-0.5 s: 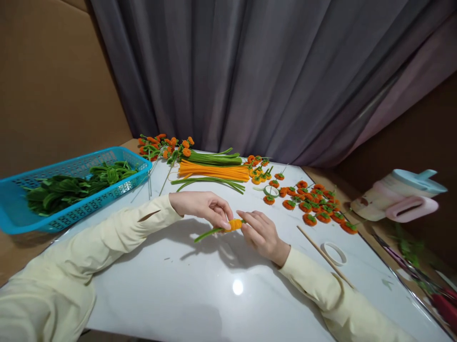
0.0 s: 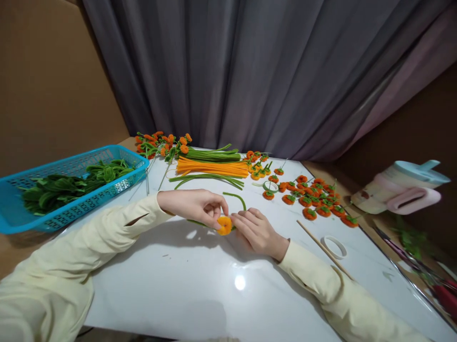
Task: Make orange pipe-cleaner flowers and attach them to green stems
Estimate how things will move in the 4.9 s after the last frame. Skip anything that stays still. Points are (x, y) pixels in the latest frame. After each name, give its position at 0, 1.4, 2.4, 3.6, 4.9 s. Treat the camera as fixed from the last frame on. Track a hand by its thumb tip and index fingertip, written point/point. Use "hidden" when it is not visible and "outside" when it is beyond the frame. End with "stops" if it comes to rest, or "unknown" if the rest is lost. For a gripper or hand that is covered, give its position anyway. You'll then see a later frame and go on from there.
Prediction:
orange pipe-cleaner flower with green stem: (224, 225) (226, 224) (227, 213) (229, 219) (227, 214)
left hand: (222, 230)/(227, 219) (227, 226)/(226, 216) (229, 214)/(232, 211) (220, 218)/(241, 209) (229, 206)/(228, 215)
right hand: (238, 229)/(229, 221) (236, 223)/(230, 219) (237, 219)/(228, 205) (228, 227)/(223, 220) (231, 212)/(224, 209)

